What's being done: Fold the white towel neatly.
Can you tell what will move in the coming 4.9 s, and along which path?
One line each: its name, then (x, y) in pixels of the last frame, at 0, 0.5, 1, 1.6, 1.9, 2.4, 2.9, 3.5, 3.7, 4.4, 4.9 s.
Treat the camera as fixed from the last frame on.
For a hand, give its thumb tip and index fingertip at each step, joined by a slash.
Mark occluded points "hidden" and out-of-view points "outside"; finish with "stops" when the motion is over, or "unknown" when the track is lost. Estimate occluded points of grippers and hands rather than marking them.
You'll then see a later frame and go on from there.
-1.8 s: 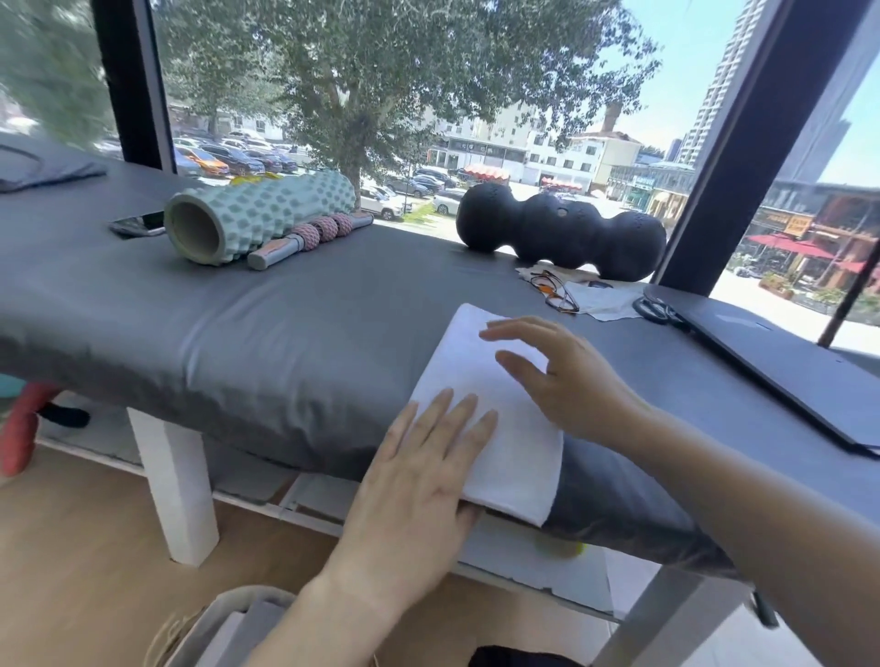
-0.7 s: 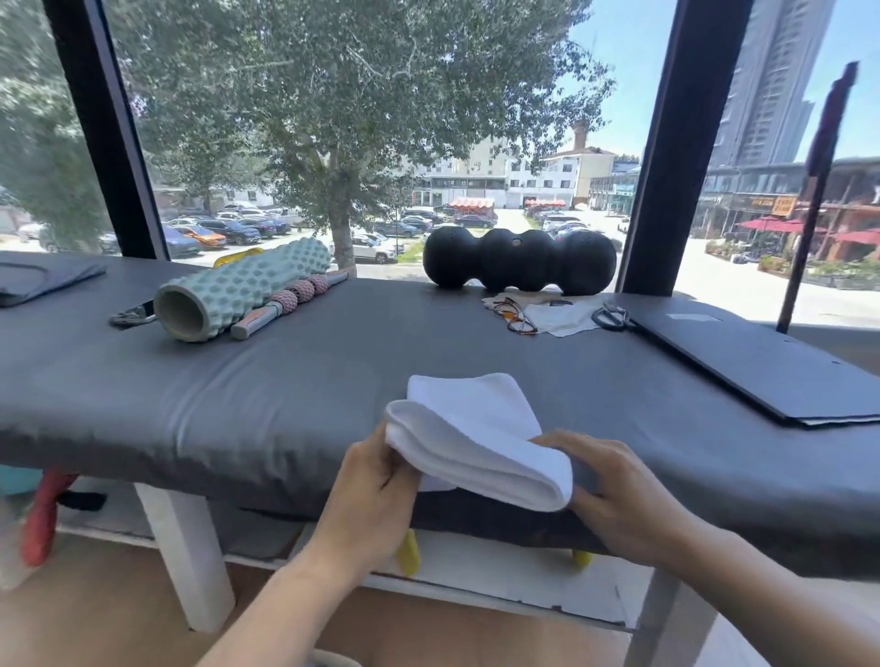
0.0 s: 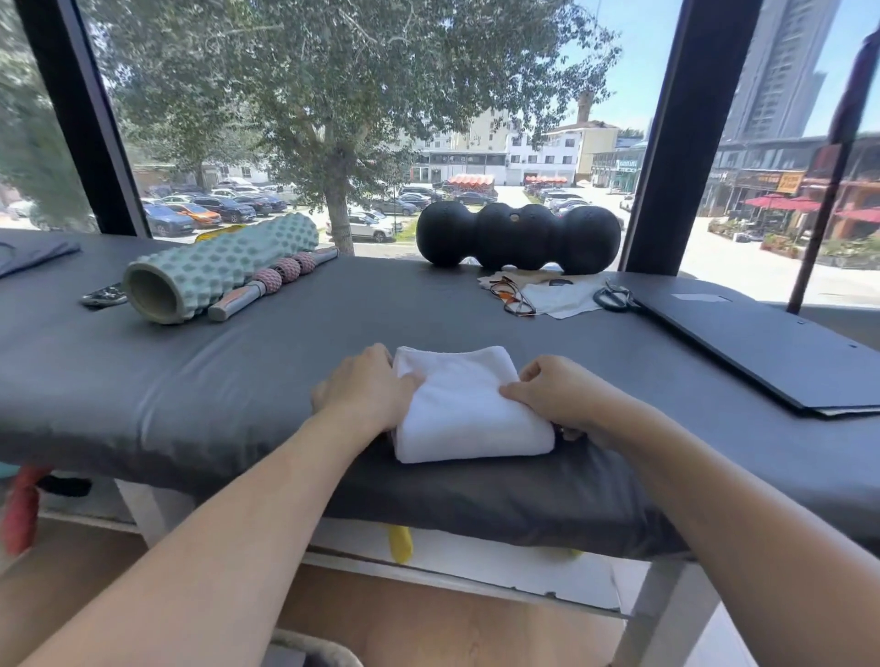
white towel: (467, 407) (471, 403) (457, 379) (444, 434) (441, 438) (443, 423) (442, 424) (442, 415) (442, 419) (436, 412) (442, 423)
left hand: (415, 368)/(390, 383) (440, 390)/(419, 376) (418, 399)/(404, 372) (454, 427)/(437, 368) (458, 505)/(436, 384) (427, 461)/(426, 429) (420, 439)/(406, 422) (417, 381)/(373, 403) (420, 396)/(388, 409) (392, 422)/(437, 375) (440, 484)/(431, 382)
right hand: (504, 386)/(525, 397) (484, 361)/(490, 365) (497, 389)/(481, 356) (445, 411)/(433, 368) (460, 429)/(450, 372) (473, 483)/(457, 421) (471, 420)/(493, 430) (453, 388)/(483, 400) (458, 407)/(493, 407) (500, 423)/(445, 374) (460, 458)/(451, 380)

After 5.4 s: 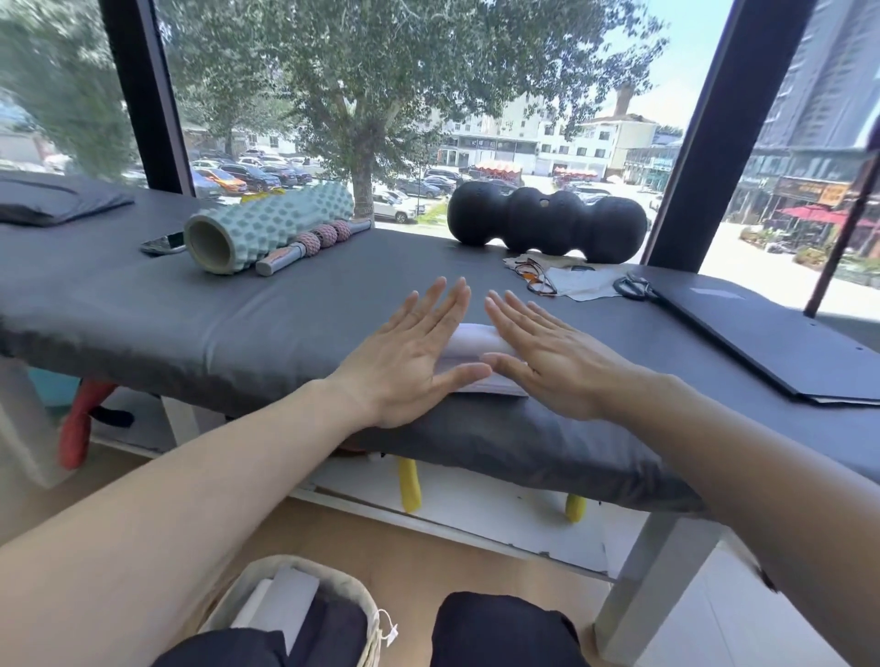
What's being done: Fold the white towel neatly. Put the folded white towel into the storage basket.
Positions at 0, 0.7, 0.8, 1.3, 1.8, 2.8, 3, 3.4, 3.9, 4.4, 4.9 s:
white towel: (476, 353) (476, 365) (469, 367) (476, 378) (388, 456) (288, 586) (321, 602) (324, 639) (314, 651) (316, 638) (314, 648)
left hand: (482, 366)/(465, 284) (462, 346)/(459, 333) (445, 323)/(455, 326) (459, 380)/(454, 341) (395, 473)/(395, 452) (258, 551)/(251, 502) (264, 547)/(257, 508) (265, 550)/(260, 517) (267, 546)/(263, 517) (264, 549)/(261, 521) (266, 551)/(263, 524)
right hand: (489, 355)/(488, 294) (500, 327)/(496, 322) (498, 327)/(490, 341) (491, 366)/(499, 327) (407, 448)/(381, 383) (274, 592)/(294, 569) (295, 605)/(328, 599) (317, 627)/(334, 641) outside/(324, 598) outside/(335, 590) (289, 666)/(331, 593)

